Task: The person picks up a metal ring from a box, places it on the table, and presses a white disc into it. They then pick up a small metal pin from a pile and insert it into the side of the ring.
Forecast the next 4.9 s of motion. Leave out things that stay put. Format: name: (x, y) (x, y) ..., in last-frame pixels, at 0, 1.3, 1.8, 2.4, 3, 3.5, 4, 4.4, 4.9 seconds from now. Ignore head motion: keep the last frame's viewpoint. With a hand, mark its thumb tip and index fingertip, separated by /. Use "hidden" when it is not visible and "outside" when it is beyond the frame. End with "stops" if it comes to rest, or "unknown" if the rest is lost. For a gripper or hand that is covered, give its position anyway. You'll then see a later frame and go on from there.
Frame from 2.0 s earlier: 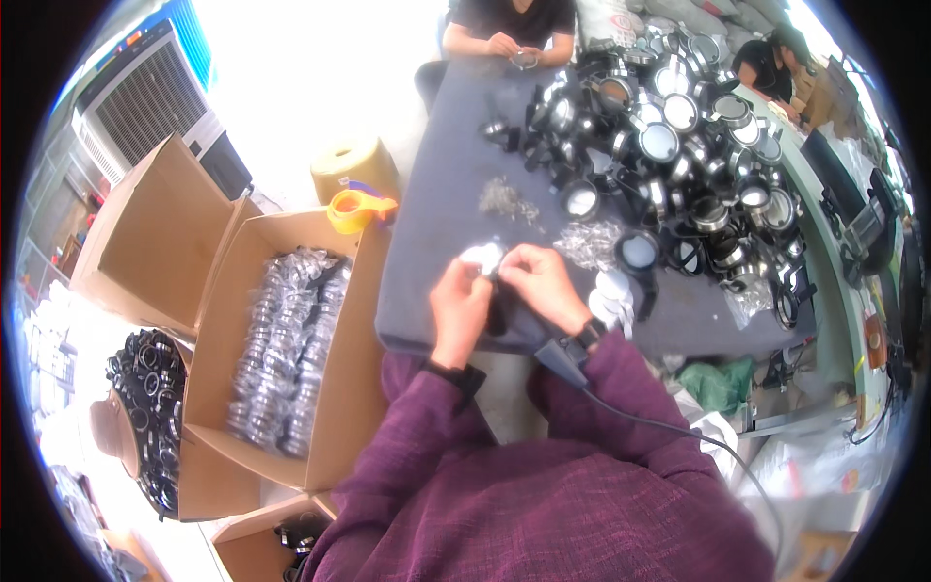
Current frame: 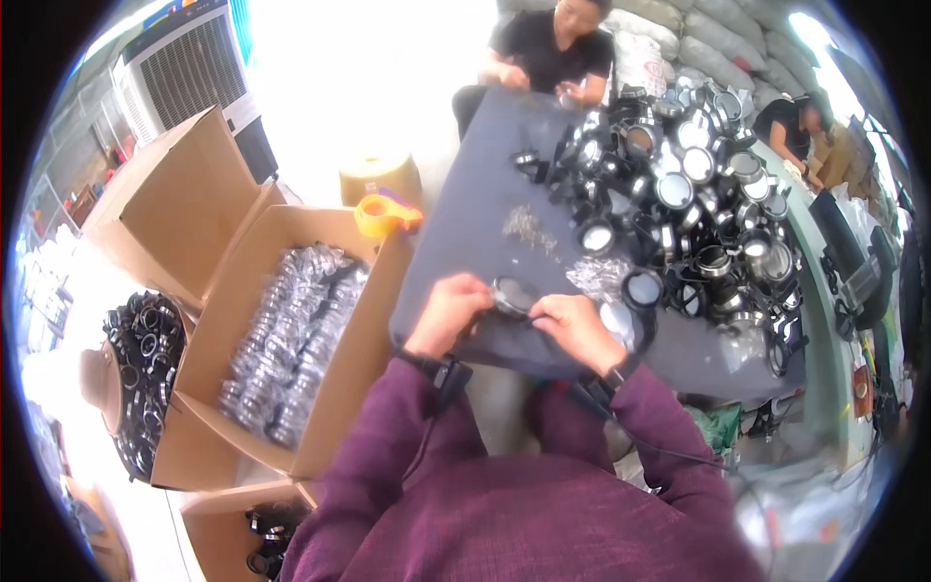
metal ring with black handle and shiny lid: (511, 295) (486, 296) (491, 288) (517, 284) (676, 125) (691, 131) stops
left hand: (489, 298)/(488, 297) (493, 305)/(485, 296) (496, 298)/(484, 292) (492, 294)/(485, 285) (495, 303)/(492, 298) (493, 300)/(495, 296) (492, 304)/(495, 298) (495, 303)/(498, 297) (498, 316)/(500, 309)
right hand: (536, 323)/(532, 309) (499, 297)/(499, 285) (500, 290)/(499, 278) (544, 308)/(545, 308) (663, 132)/(666, 133) (691, 221)/(688, 217) (622, 342)/(632, 335) (636, 337)/(637, 332) (550, 184)/(552, 190)

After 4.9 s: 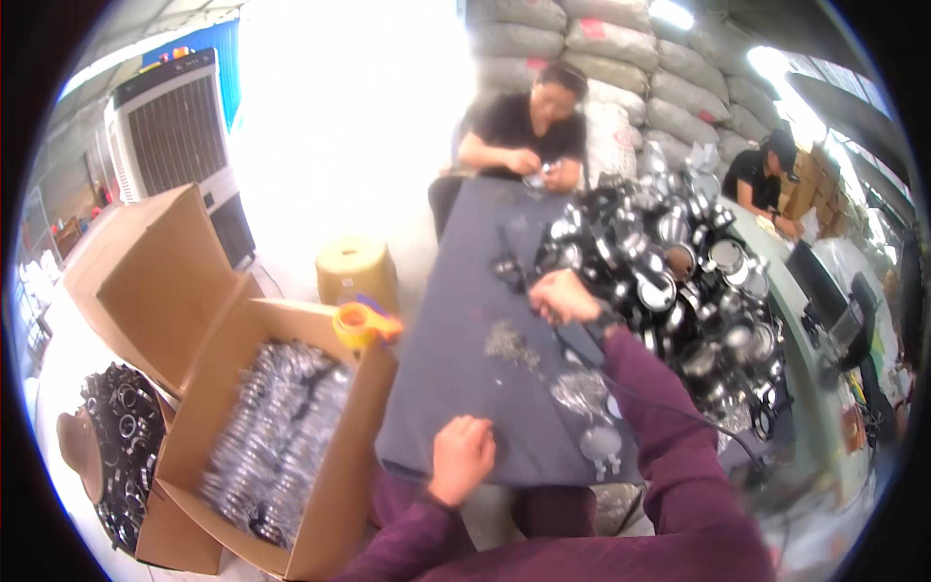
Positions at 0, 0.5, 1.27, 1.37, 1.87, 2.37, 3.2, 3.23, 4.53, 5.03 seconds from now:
metal ring with black handle: hidden hidden hidden hidden hidden hidden hidden hidden (526, 464) (495, 406)
left hand: (489, 433)/(491, 427) (492, 424)/(495, 419) (367, 446)/(368, 433) (276, 480)/(273, 470) outside outside outside outside (486, 495)/(491, 468) (490, 434)/(481, 412)
right hand: (538, 292)/(540, 297) (523, 367)/(519, 361) (514, 463)/(510, 458) (513, 460)/(509, 457) (542, 503)/(532, 498) (576, 486)/(576, 490) (599, 467)/(590, 466) (598, 470)/(589, 467) (527, 449)/(536, 441) (611, 463)/(624, 464)

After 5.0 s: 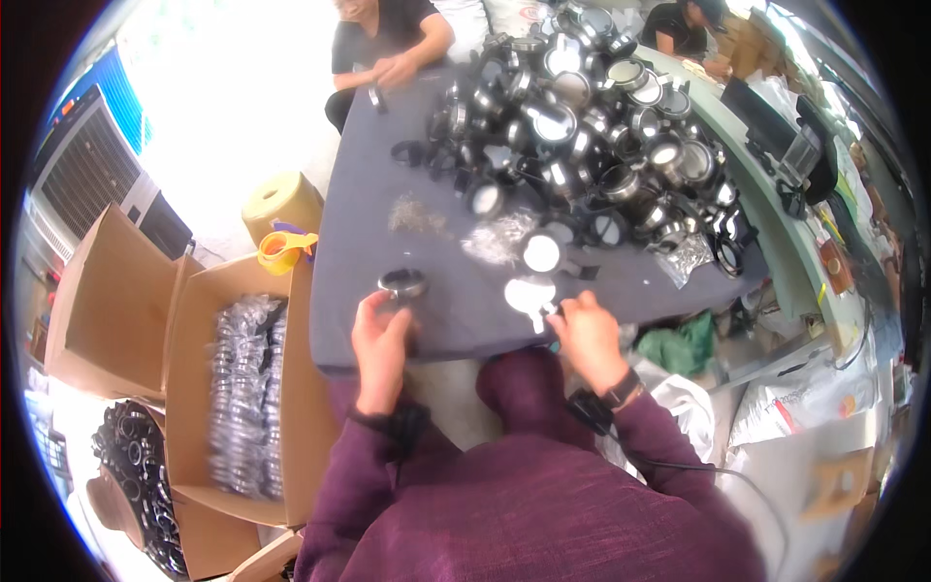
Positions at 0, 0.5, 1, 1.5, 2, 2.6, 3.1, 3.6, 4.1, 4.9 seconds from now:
shiny white disc with tab: (532, 294) (549, 287) (493, 281) (478, 292) (409, 283) hidden hidden (410, 276) stops
left hand: (404, 313)/(391, 294) (420, 306)/(401, 273) (421, 307)/(397, 275) (422, 308)/(399, 273) (427, 313)/(388, 271) (431, 313)/(414, 285) (432, 316)/(405, 283) (429, 313)/(396, 275) (431, 313)/(414, 283) (405, 292)/(405, 279)
right hand: (551, 317)/(567, 315) (574, 296)/(579, 294) (518, 312)/(509, 299) (492, 323)/(489, 315) (423, 283)/(420, 280) (430, 303)/(421, 296) (430, 294)/(420, 287) (427, 293)/(421, 287) (430, 301)/(423, 294) (464, 232)/(462, 230)

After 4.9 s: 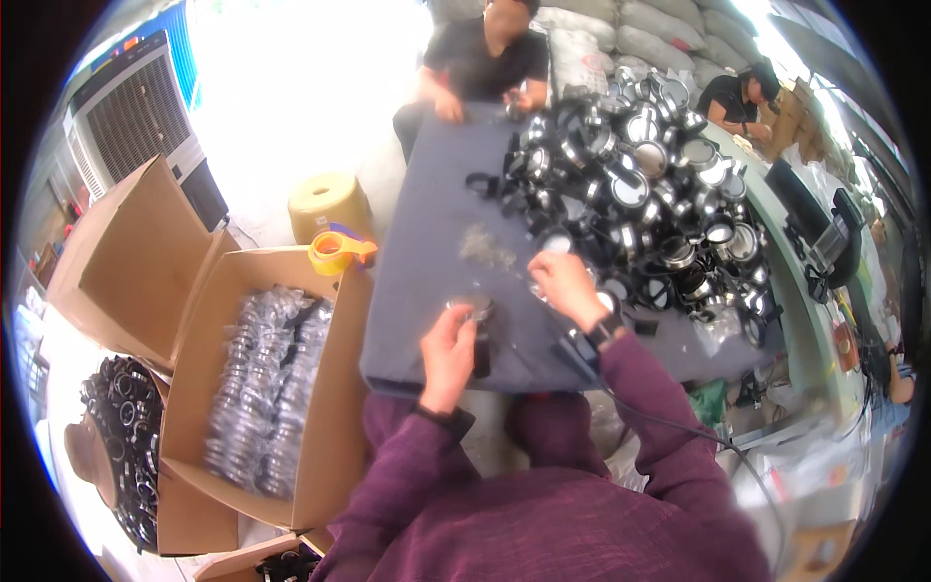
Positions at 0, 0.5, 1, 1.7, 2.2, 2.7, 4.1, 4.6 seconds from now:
right hand: (533, 273)/(531, 271) (519, 273)/(519, 272) (517, 280)/(514, 276) (522, 285)/(522, 285) (505, 310)/(506, 308) (494, 318)/(497, 315) (521, 288)/(521, 287) (499, 315)/(494, 315)

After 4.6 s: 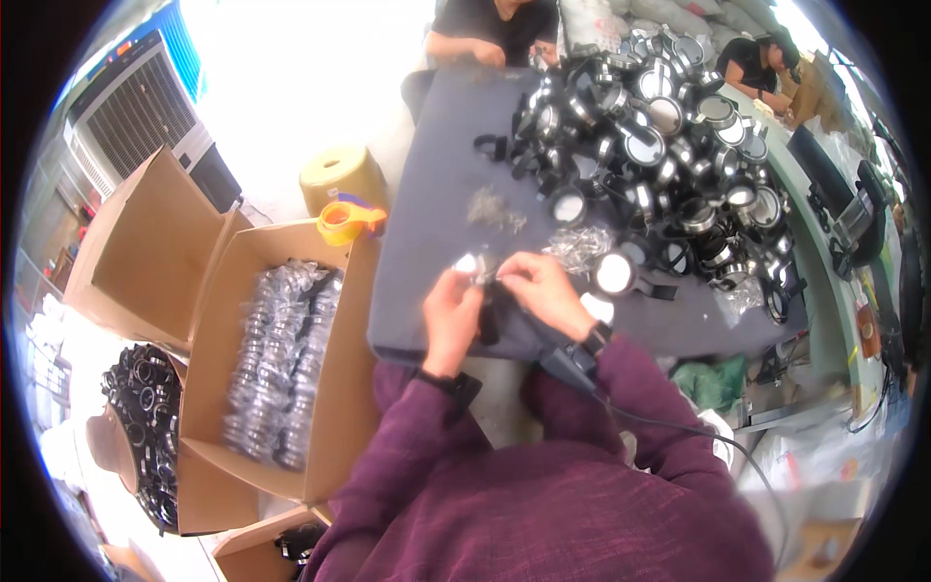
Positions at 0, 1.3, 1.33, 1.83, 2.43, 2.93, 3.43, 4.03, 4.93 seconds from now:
shiny white disc with tab: (471, 266) (473, 268) (473, 267) (478, 269) (471, 269) (480, 272) (477, 280) (478, 284) (480, 276)
left hand: (474, 286)/(476, 275) (465, 284)/(467, 273) (466, 283)/(468, 273) (468, 283)/(471, 272) (462, 286)/(467, 275) (462, 283)/(461, 282) (467, 290)/(466, 290) (465, 293)/(465, 293) (458, 295)/(453, 287)
right hand: (506, 279)/(501, 279) (485, 276)/(483, 261) (486, 276)/(485, 262) (485, 276)/(486, 263) (480, 286)/(494, 264) (531, 298)/(523, 288) (491, 294)/(490, 281) (482, 296)/(485, 280) (506, 265)/(506, 267)

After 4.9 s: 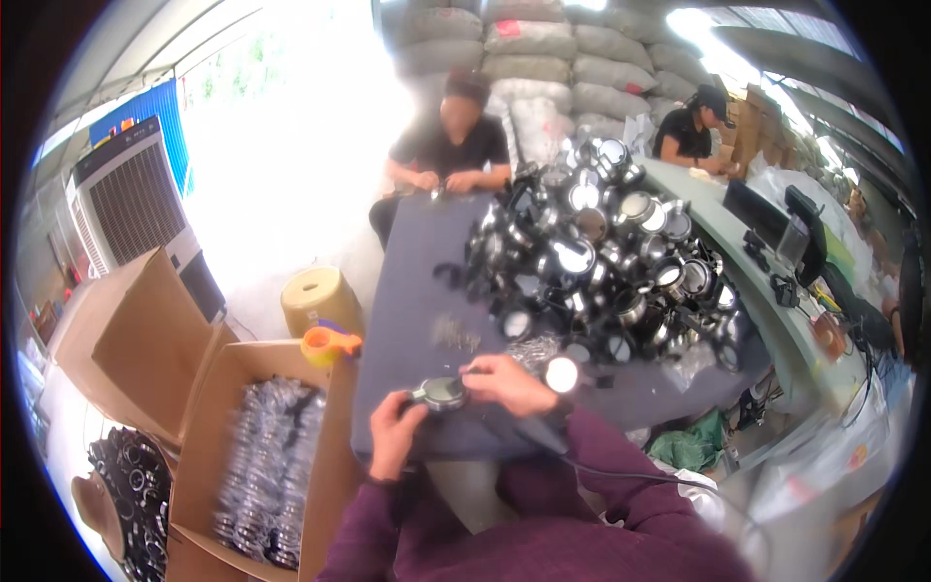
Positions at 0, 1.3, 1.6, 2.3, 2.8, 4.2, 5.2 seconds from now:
metal ring with black handle: (442, 394) (581, 193) stops
shiny white disc with tab: (442, 390) (581, 192) stops
metal ring with black handle and shiny lid: (561, 374) (561, 374) (561, 374) (554, 377) (558, 367) (613, 352) (613, 352)
right hand: (463, 379)/(463, 380) (520, 294)/(522, 301) (525, 333)/(522, 333) (570, 366)/(572, 349) (558, 392)/(559, 383) (638, 387)/(645, 382) (660, 385)/(669, 377)

